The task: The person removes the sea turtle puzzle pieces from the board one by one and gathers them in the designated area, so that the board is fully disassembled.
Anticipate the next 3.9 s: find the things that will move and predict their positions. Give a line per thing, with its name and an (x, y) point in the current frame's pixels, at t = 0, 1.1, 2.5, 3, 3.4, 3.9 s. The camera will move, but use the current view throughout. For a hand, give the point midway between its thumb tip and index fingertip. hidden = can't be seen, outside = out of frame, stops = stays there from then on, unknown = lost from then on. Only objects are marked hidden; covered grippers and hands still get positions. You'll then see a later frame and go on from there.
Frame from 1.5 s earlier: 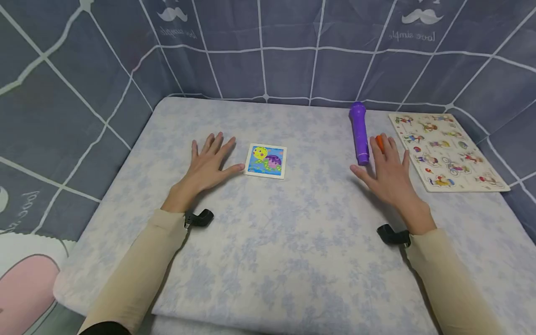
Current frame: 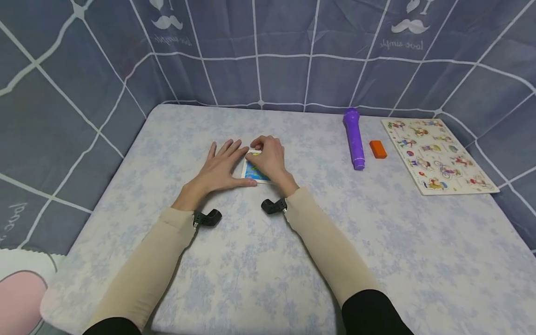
blue corner puzzle piece with yellow turtle head top: (254, 154) (254, 154) (263, 150) (291, 155) (294, 158) (296, 156)
right hand: (247, 149) (246, 150) (259, 143) (287, 147) (290, 150) (290, 155)

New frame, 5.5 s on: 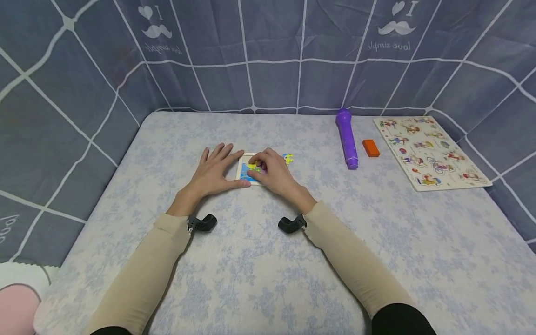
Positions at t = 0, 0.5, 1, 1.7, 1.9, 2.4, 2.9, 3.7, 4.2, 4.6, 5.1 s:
blue edge puzzle piece with yellow turtle chin: (249, 167) (248, 165) (252, 163) (288, 168) stops
right hand: (246, 168) (247, 165) (253, 157) (289, 166) (289, 167) (287, 169) (288, 170) (253, 168) (247, 174) stops

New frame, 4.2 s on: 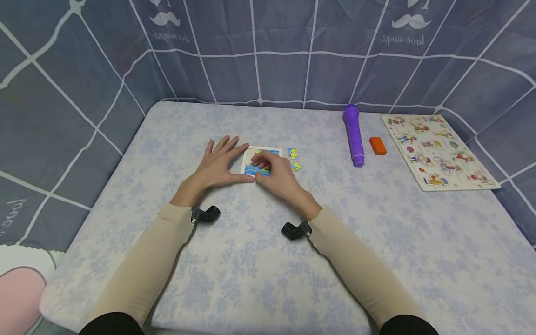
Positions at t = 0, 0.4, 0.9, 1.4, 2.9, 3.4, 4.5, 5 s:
blue water corner puzzle piece: (250, 170) (250, 170) (250, 170) (251, 170) (264, 167) (293, 180) stops
right hand: (252, 167) (249, 166) (249, 165) (248, 164) (261, 158) (290, 173) (290, 181) (290, 181)

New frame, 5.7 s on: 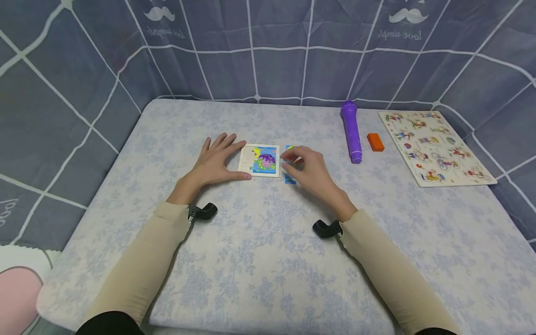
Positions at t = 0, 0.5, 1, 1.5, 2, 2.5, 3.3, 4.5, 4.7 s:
blue and yellow edge puzzle piece: (260, 151) (258, 148) (258, 148) (258, 148) (259, 148) (260, 147) (260, 148) (295, 141) (304, 147)
right hand: (279, 161) (252, 143) (249, 146) (250, 147) (249, 147) (252, 145) (252, 146) (292, 137) (301, 142)

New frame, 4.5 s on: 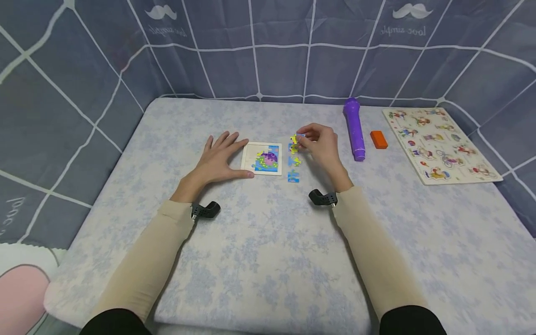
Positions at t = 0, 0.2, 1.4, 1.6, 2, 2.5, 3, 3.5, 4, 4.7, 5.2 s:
blue and yellow edge puzzle piece: (297, 139) (307, 145) (310, 149) (311, 149) (312, 146) hidden hidden hidden (309, 148) stops
right hand: (295, 135) (304, 140) (308, 147) (309, 146) (302, 145) (290, 160) (291, 161) (283, 154) (256, 156) (254, 156) (262, 152)

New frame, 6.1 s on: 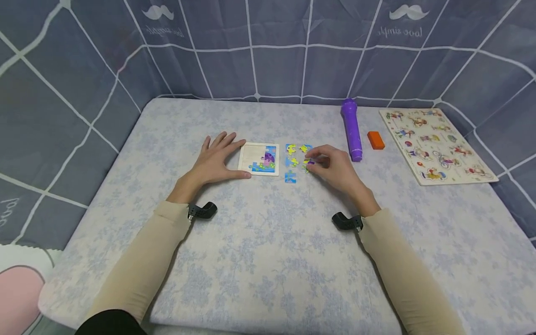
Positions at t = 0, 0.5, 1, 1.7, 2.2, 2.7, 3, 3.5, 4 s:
blue edge puzzle piece with green turtle foot: (257, 167) (257, 167) (257, 167) (257, 167) (257, 168) (258, 166) (258, 166) (256, 165) (292, 157)
right hand: (305, 162) (306, 166) (306, 166) (278, 159) (253, 168) (253, 167) (253, 166) (253, 163) (285, 157)

